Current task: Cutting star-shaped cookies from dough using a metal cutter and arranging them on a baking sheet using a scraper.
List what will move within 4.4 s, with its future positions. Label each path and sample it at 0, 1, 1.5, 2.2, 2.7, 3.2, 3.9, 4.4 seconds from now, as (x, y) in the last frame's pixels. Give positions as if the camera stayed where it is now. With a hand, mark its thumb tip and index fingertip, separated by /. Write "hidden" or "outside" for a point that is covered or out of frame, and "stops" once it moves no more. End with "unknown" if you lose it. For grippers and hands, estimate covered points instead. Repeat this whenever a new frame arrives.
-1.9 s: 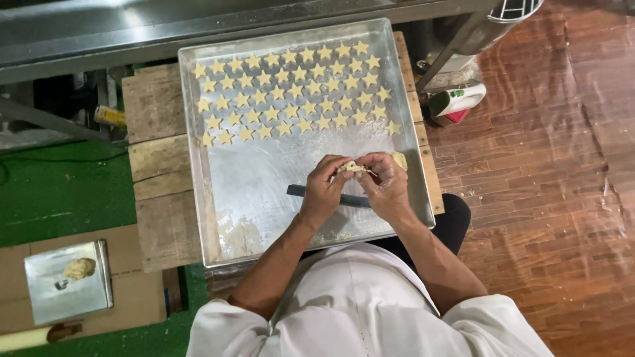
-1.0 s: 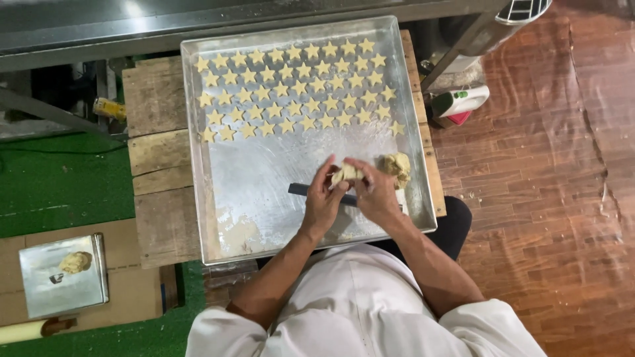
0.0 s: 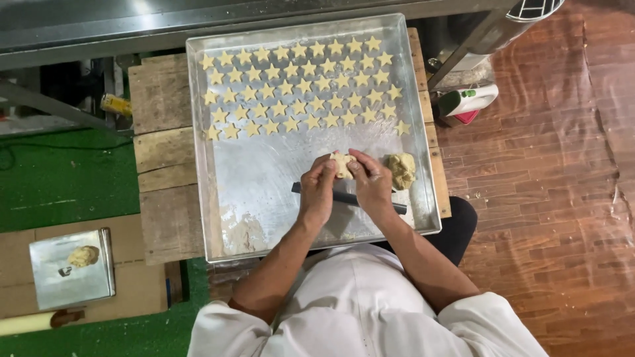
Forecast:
small piece of pale dough: (342, 165) (345, 180) (348, 166) (341, 166) (347, 158) (344, 174) (340, 173) (301, 162)
left hand: (334, 161)/(346, 163) (332, 171)/(345, 177) (344, 173)/(340, 161) (341, 167)/(340, 152) (341, 161)/(338, 155) (334, 169)/(343, 160) (347, 178)/(346, 164) (300, 167)/(299, 155)
right hand: (348, 163)/(348, 153) (344, 190)/(349, 165) (349, 176)/(355, 150) (346, 174)/(354, 162) (340, 169)/(352, 151) (338, 183)/(345, 177) (340, 177)/(351, 173) (333, 184)/(326, 179)

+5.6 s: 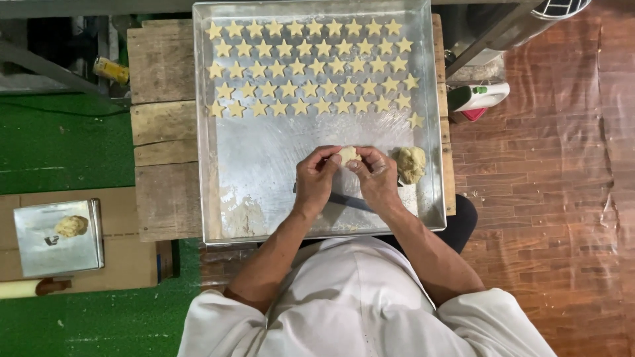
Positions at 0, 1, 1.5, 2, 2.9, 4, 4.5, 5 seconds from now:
small piece of pale dough: (347, 156) (351, 156) (349, 151) (346, 144) (346, 171) (354, 158) (351, 164) (349, 156)
left hand: (340, 155)/(342, 148) (346, 160)/(345, 166) (347, 159)/(339, 132) (343, 148)/(336, 137) (337, 152)/(352, 173) (346, 172)/(344, 142) (351, 168)/(346, 158) (354, 168)/(346, 141)
right hand: (346, 160)/(349, 149) (357, 155)/(361, 149) (351, 157)/(358, 141) (365, 142)/(359, 133) (350, 192)/(350, 146) (356, 162)/(362, 139) (357, 155)/(358, 150) (360, 155)/(362, 133)

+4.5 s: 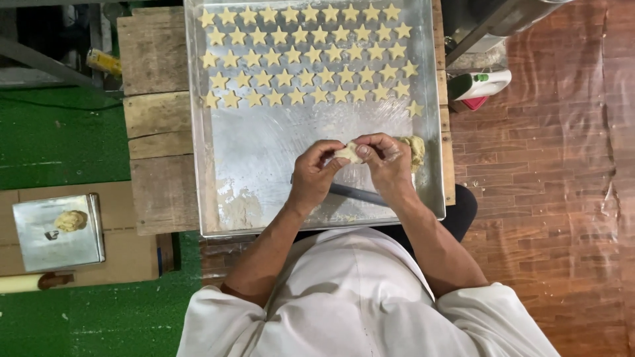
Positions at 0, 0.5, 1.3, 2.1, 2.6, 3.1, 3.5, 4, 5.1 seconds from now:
small piece of pale dough: (348, 154) (346, 146) (345, 143) (350, 139) (348, 142) (343, 146) (346, 151) (348, 141) (348, 154)
left hand: (348, 158)/(343, 147) (351, 158)/(343, 131) (342, 149)/(340, 131) (341, 140)/(346, 140) (338, 147)/(340, 128) (330, 134)/(343, 145) (332, 136)/(342, 144) (340, 143)/(340, 130) (344, 164)/(351, 162)
right hand: (355, 145)/(356, 140) (358, 144)/(359, 122) (350, 159)/(355, 134) (363, 139)/(360, 132) (343, 156)/(356, 133) (341, 159)/(348, 145) (345, 162)/(353, 143) (365, 148)/(355, 130) (359, 154)/(355, 159)

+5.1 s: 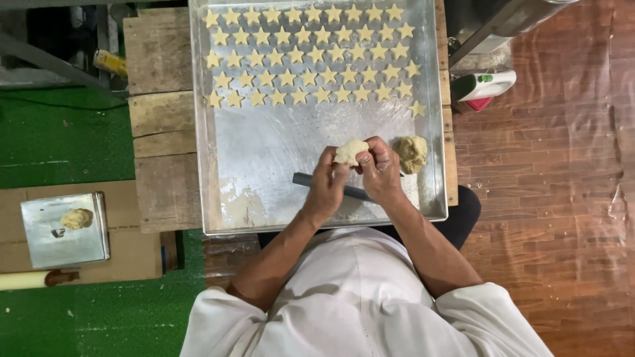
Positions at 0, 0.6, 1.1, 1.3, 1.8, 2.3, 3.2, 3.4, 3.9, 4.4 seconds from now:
small piece of pale dough: (350, 152) (349, 148) (346, 156) (349, 150) (348, 145) (338, 148) (341, 147) (338, 138) (346, 148) (351, 142)
left hand: (346, 162)/(353, 160) (337, 144)/(338, 138) (338, 154)/(347, 155) (337, 149)/(345, 158) (341, 150)/(340, 149) (329, 140)/(338, 135) (328, 141)/(329, 134) (335, 137)/(328, 137) (334, 140)/(331, 149) (349, 142)/(344, 142)
right hand: (360, 152)/(357, 157) (349, 159)/(357, 138) (347, 159)/(349, 147) (362, 143)/(361, 137) (347, 155)/(354, 134) (342, 148)/(337, 160) (351, 143)/(357, 138) (351, 141)/(345, 129) (355, 148)/(357, 128) (366, 138)/(355, 151)

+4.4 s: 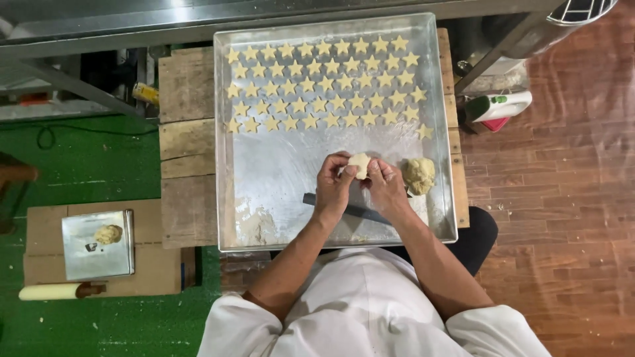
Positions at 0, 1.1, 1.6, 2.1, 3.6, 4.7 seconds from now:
small piece of pale dough: (358, 165) (358, 178) (351, 163) (352, 175) (350, 171) (356, 167)
left hand: (354, 164)/(351, 165) (342, 164)/(356, 169) (345, 169)/(341, 161) (343, 167)/(351, 168) (338, 157)/(342, 159) (351, 174)/(351, 157)
right hand: (373, 160)/(362, 173) (363, 181)/(360, 168) (357, 173)/(360, 153) (350, 183)/(364, 157) (346, 178)/(354, 177) (361, 174)/(363, 160)

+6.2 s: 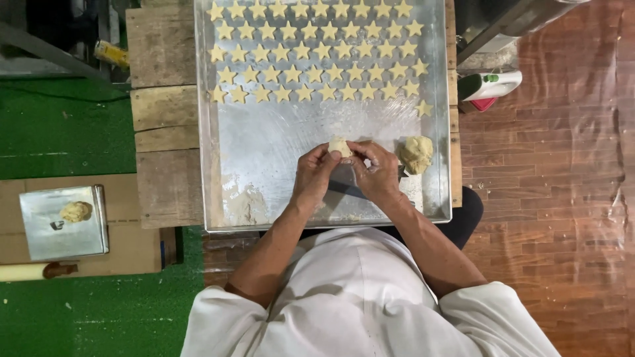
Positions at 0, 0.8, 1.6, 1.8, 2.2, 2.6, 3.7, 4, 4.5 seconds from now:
dark grey rolling rod: (353, 191) (353, 191) (353, 191) (353, 191) (346, 185) (341, 159) (336, 142) (337, 132) (338, 147)
left hand: (340, 151)/(344, 146) (338, 151)/(336, 131) (340, 150)/(342, 146) (353, 159)/(349, 151) (321, 194)/(325, 177) (314, 161)/(311, 156) (309, 135)/(314, 106) (312, 120)/(317, 91) (325, 144)/(320, 123)
right hand: (341, 156)/(345, 143) (348, 151)/(345, 136) (384, 181)/(383, 168) (382, 188)/(380, 179) (364, 197)/(361, 182) (357, 166)/(353, 156) (357, 129)/(352, 92) (358, 115)/(355, 79) (354, 129)/(354, 102)

